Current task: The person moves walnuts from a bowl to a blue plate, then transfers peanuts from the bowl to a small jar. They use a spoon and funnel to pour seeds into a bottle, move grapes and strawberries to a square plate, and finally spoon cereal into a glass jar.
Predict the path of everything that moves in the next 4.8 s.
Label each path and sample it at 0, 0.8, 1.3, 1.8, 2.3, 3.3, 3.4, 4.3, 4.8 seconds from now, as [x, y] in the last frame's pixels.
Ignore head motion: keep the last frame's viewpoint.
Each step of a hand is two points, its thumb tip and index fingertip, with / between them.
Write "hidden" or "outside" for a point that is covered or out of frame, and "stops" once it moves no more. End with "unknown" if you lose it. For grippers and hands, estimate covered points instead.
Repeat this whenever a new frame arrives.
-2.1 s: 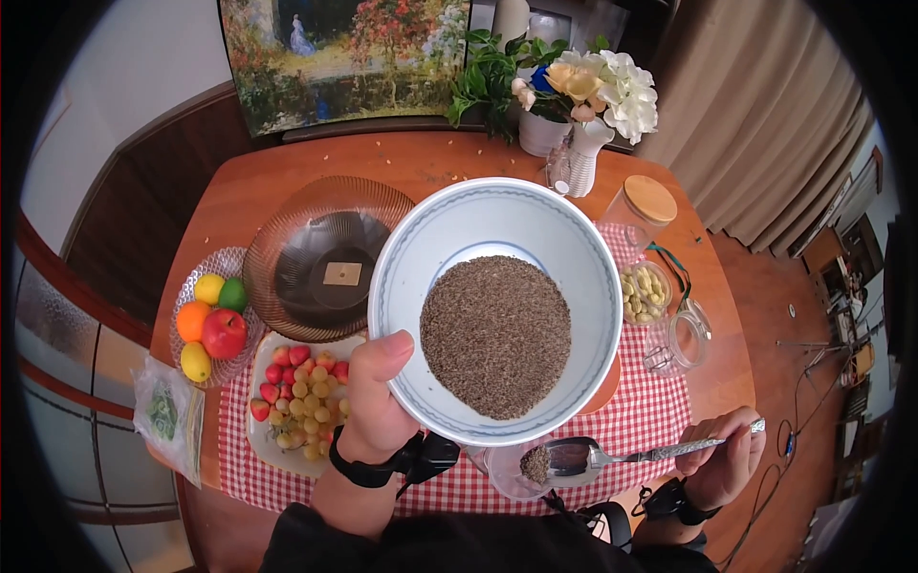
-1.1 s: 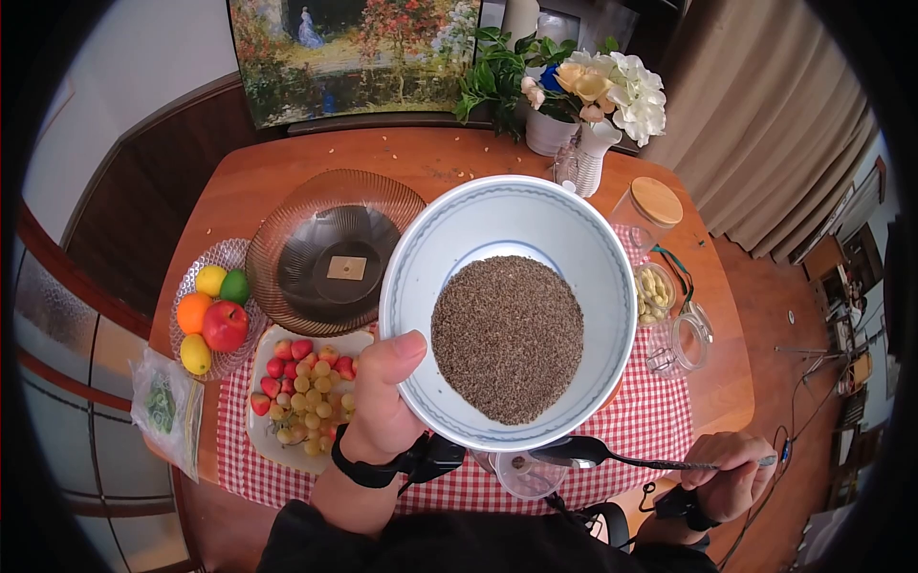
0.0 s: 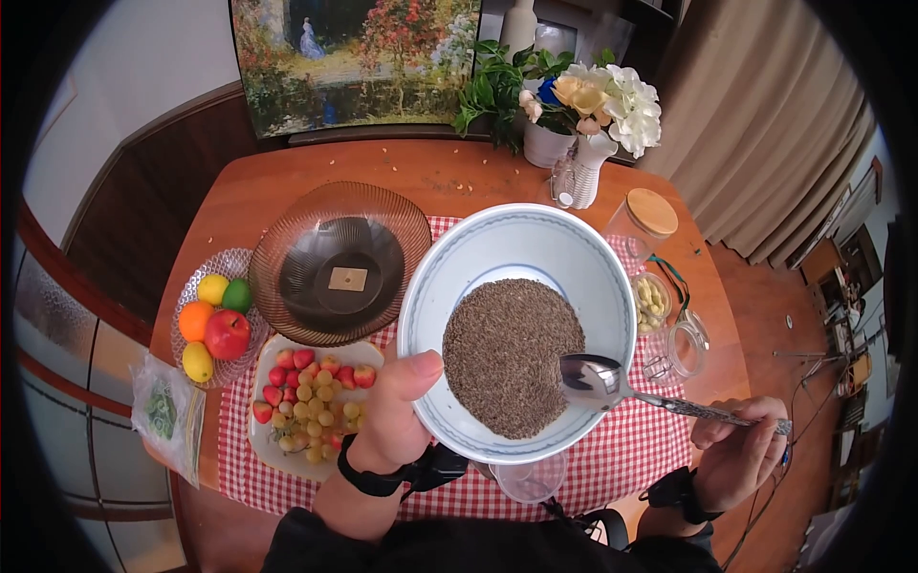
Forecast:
white and blue bowl of seeds: [516, 332] [507, 324] [500, 319] [497, 317] [496, 318] [496, 321] stops
metal spoon: [660, 401] [627, 390] [634, 426] [630, 456] [630, 457] [637, 463] [642, 460] [667, 396] [647, 390]
left hand: [420, 356]/[470, 297] [409, 345]/[465, 289] [400, 337]/[455, 285] [391, 338]/[450, 285] [390, 337]/[452, 291] unknown
right hand: [777, 422]/[747, 414] [736, 379]/[710, 375] [746, 397]/[716, 408] [738, 421]/[706, 431] [739, 426]/[707, 433] [747, 466]/[716, 466] [749, 472]/[720, 469] [790, 413]/[758, 408] [763, 397]/[733, 385]

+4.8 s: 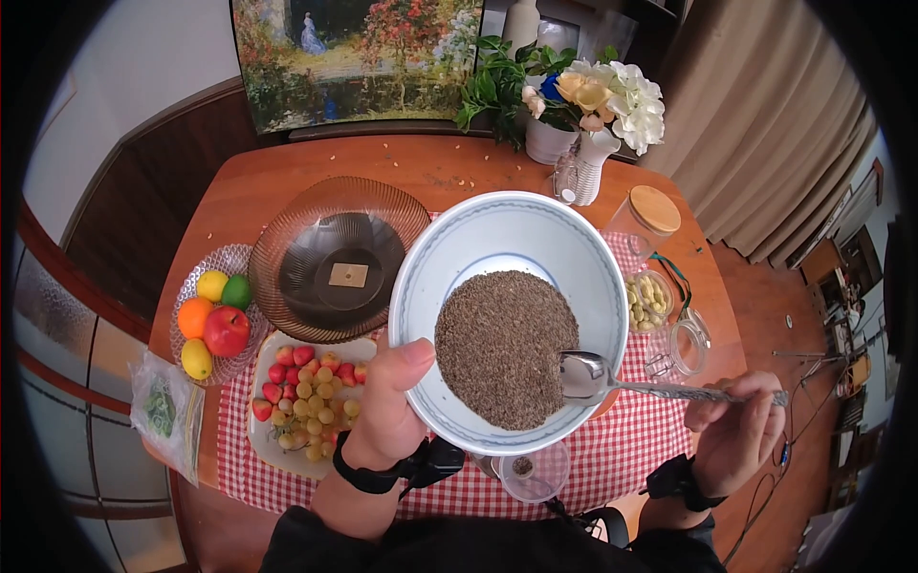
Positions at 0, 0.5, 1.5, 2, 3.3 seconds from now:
metal spoon: [653, 388] [633, 371] [644, 368] [642, 386] [631, 462]
left hand: [413, 346]/[462, 280] [407, 338]/[461, 280] [397, 335]/[459, 278] [395, 328]/[459, 277] [380, 329]/[444, 277]
right hand: [769, 395]/[738, 383] [740, 365]/[709, 360] [757, 373]/[729, 366] [755, 376]/[729, 375] [748, 447]/[714, 447]

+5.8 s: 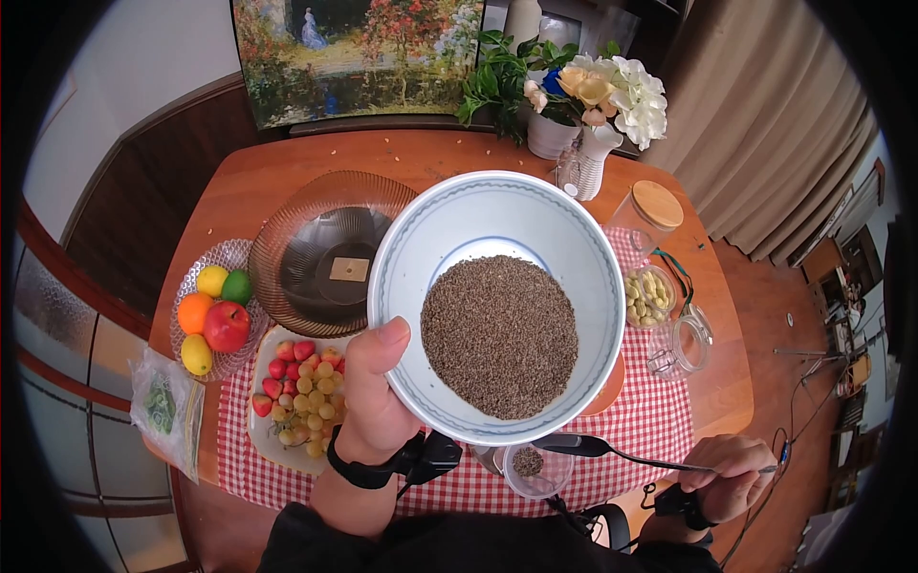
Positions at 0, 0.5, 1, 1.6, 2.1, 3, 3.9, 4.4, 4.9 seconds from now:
white and blue bowl of seeds: [496, 308] [498, 310] [499, 311] [494, 307] [457, 301] [413, 318] stops
metal spoon: [645, 461] [657, 436] [654, 435] [686, 404] hidden hidden hidden hidden hidden
clear plastic funnel: [536, 466] [536, 466] [536, 466] [536, 466] [536, 466] [548, 465] stops
left hand: [384, 324]/[454, 269] [386, 325]/[457, 272] [388, 326]/[457, 274] [378, 324]/[450, 269] [351, 308]/[427, 259] [349, 304]/[418, 288] [358, 303]/[415, 304] [360, 302]/[415, 307] [356, 301]/[411, 312]
right hand: [756, 478]/[724, 467] [759, 438]/[727, 434] [753, 427]/[724, 429] [765, 422]/[733, 419] [530, 530]/[571, 426] [523, 503]/[558, 417] [533, 511]/[572, 415] [532, 513]/[576, 413] [529, 517]/[574, 413]

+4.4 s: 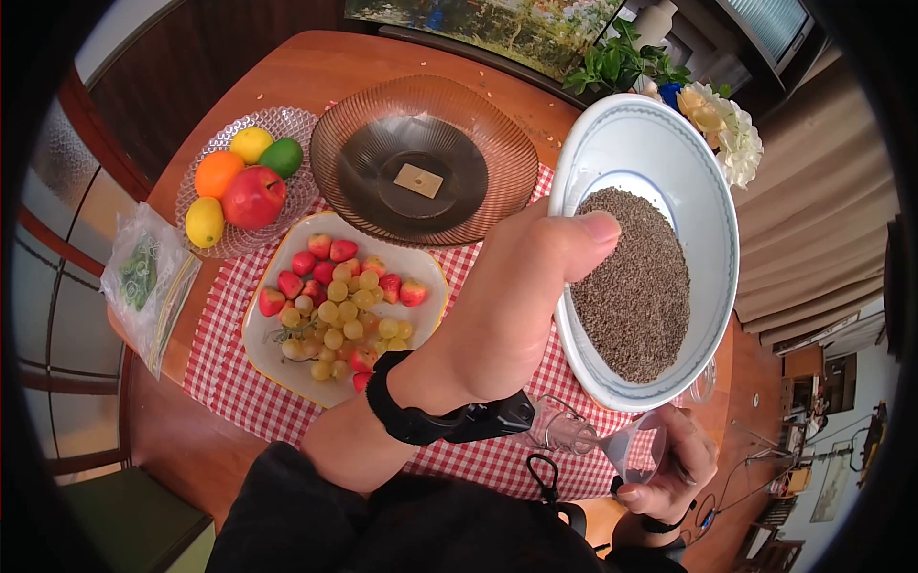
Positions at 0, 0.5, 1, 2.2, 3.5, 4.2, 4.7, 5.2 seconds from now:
right hand: [602, 496]/[660, 402] [601, 500]/[660, 402] [599, 497]/[659, 404] [595, 503]/[652, 410] [588, 490]/[640, 408] [601, 498]/[648, 406] stops

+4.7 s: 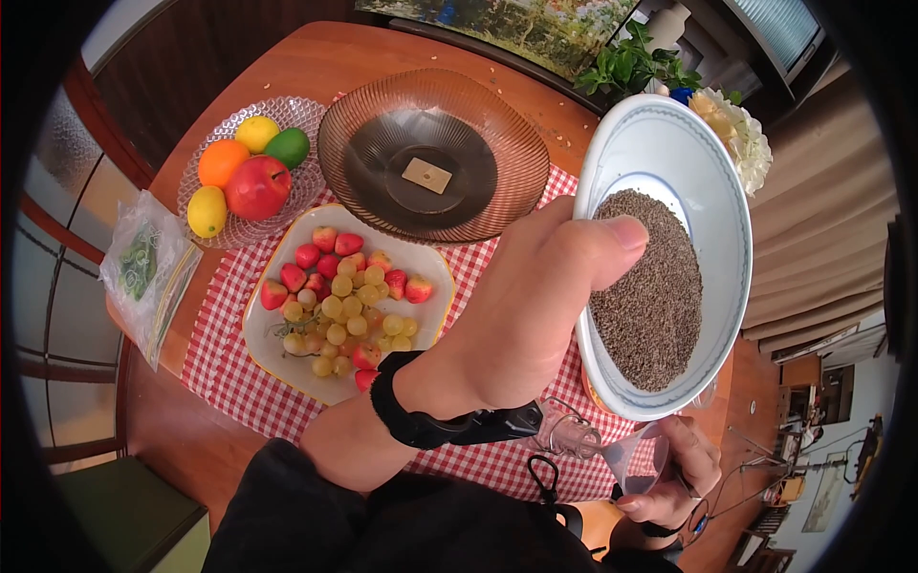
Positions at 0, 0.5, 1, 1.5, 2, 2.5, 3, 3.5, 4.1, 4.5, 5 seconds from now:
white and blue bowl of seeds: [663, 258] [662, 257] [664, 259] [666, 260] [688, 266] [692, 274] [697, 283] [689, 281] [680, 278] stops
metal spoon: hidden hidden hidden hidden [736, 428] [739, 415] [794, 421] [770, 390] [734, 369] [728, 373] [715, 371]
clear plastic funnel: [635, 457] [635, 457] [635, 457] [614, 451] stops
left hand: [617, 217]/[652, 262] [620, 218]/[653, 263] [619, 215]/[653, 260] [619, 218]/[654, 247] [616, 232]/[648, 214] [621, 238]/[642, 211] [636, 245]/[650, 217] unknown
right hand: [608, 508]/[659, 415] [610, 508]/[661, 413] [606, 508]/[659, 413] [588, 504]/[636, 411] [808, 417]/[767, 420] [799, 440]/[770, 447] [829, 491]/[815, 477] [816, 452]/[794, 426] [795, 390]/[770, 381] [786, 390]/[764, 381] [783, 386]/[763, 378]

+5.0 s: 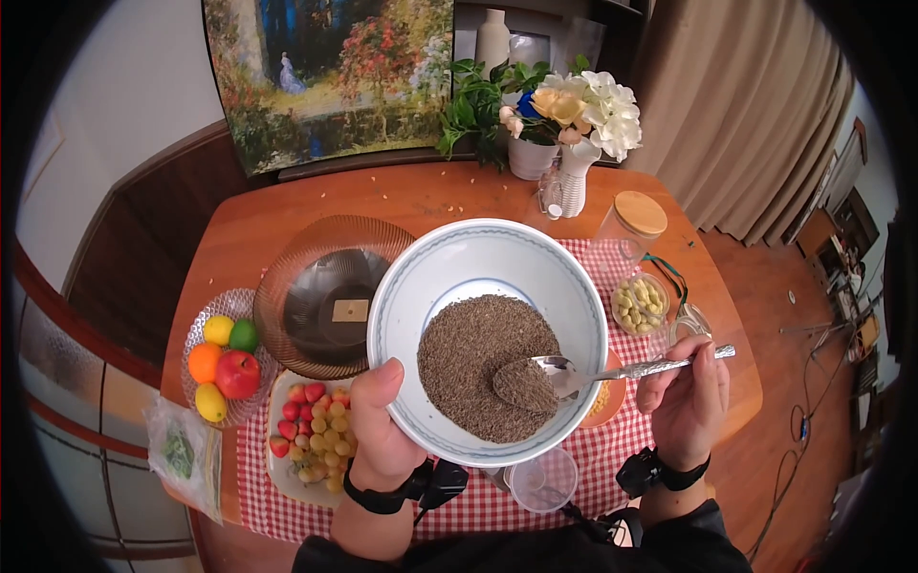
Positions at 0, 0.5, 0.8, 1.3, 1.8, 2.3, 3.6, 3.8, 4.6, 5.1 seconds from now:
white and blue bowl of seeds: [486, 342] [486, 341] [463, 337] stops
metal spoon: [614, 374] [629, 404] [649, 445] [641, 457] [641, 456] [643, 454] [644, 458] [644, 458] [645, 462] [646, 467]
left hand: [378, 367]/[438, 309] [374, 363]/[435, 307] [345, 361]/[406, 306] [332, 366]/[396, 306] [328, 364]/[395, 308] [343, 367]/[405, 307] stops
right hand: [713, 342]/[678, 351] [732, 365]/[697, 377] [742, 395]/[713, 412] [735, 410]/[701, 428] [736, 410]/[701, 430] [738, 416]/[702, 432] [741, 424]/[707, 437] [743, 424]/[707, 437] [745, 437]/[708, 445] [754, 450]/[705, 460]

